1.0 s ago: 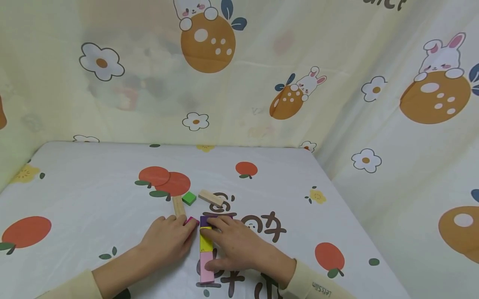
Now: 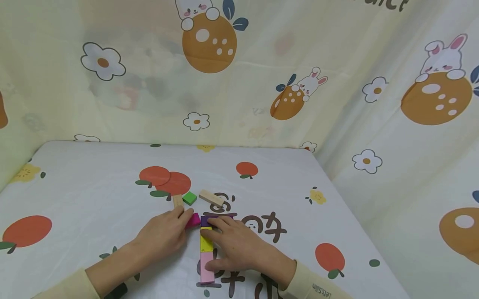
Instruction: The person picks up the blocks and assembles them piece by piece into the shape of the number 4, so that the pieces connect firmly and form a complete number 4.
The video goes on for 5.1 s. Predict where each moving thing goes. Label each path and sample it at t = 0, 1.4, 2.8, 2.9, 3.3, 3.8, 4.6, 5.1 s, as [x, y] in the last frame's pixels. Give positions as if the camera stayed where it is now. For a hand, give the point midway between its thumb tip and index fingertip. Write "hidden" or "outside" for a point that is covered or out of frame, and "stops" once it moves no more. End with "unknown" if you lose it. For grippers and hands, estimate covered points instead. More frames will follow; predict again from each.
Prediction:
left hand: [200, 222] [198, 222] [197, 219] [197, 219] [197, 220] [201, 225] [214, 241] [214, 242]

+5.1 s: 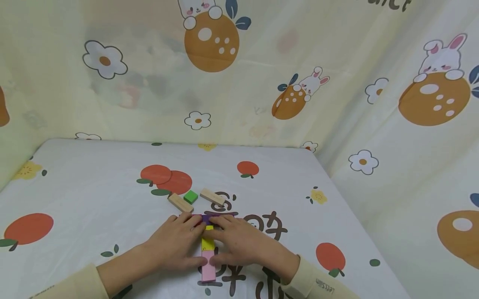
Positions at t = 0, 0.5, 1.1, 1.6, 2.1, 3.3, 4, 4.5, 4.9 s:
right hand: [214, 244] [221, 220] [223, 201] [216, 197] [216, 198] [210, 196] [209, 199] stops

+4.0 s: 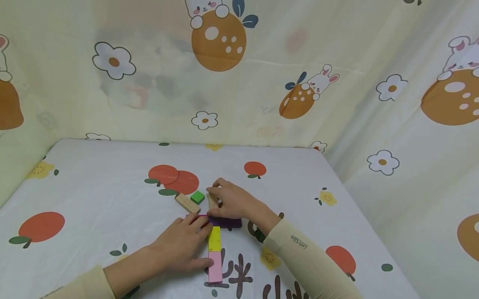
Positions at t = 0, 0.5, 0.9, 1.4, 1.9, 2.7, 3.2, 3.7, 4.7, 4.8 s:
right hand: [216, 199] [216, 201] [217, 201] [217, 202] [219, 203] [220, 200] [220, 199] [218, 200] [218, 209] [219, 211]

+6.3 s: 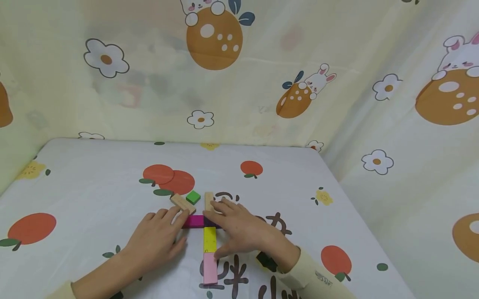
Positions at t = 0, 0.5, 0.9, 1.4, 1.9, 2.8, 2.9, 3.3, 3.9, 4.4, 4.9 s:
left hand: [196, 223] [190, 227] [186, 238] [185, 237] [184, 234] [182, 229] [182, 228] [182, 224] [184, 221] [186, 219] [188, 217]

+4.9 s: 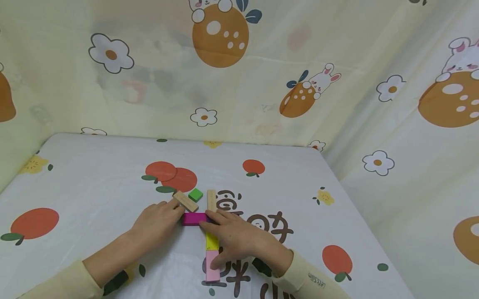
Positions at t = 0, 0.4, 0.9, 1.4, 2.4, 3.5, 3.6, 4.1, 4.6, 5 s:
left hand: [191, 215] [190, 217] [190, 216] [192, 217] [197, 227] stops

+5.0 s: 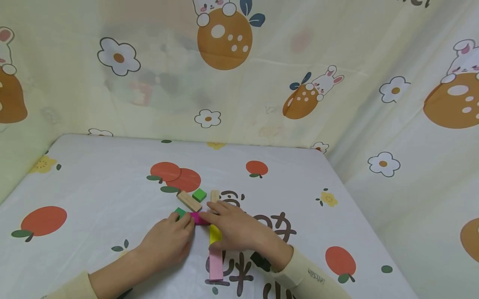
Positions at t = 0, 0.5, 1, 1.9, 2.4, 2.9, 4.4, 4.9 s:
right hand: [213, 229] [206, 220] [203, 215] [202, 206] [200, 204] [199, 202] [189, 198] [191, 201]

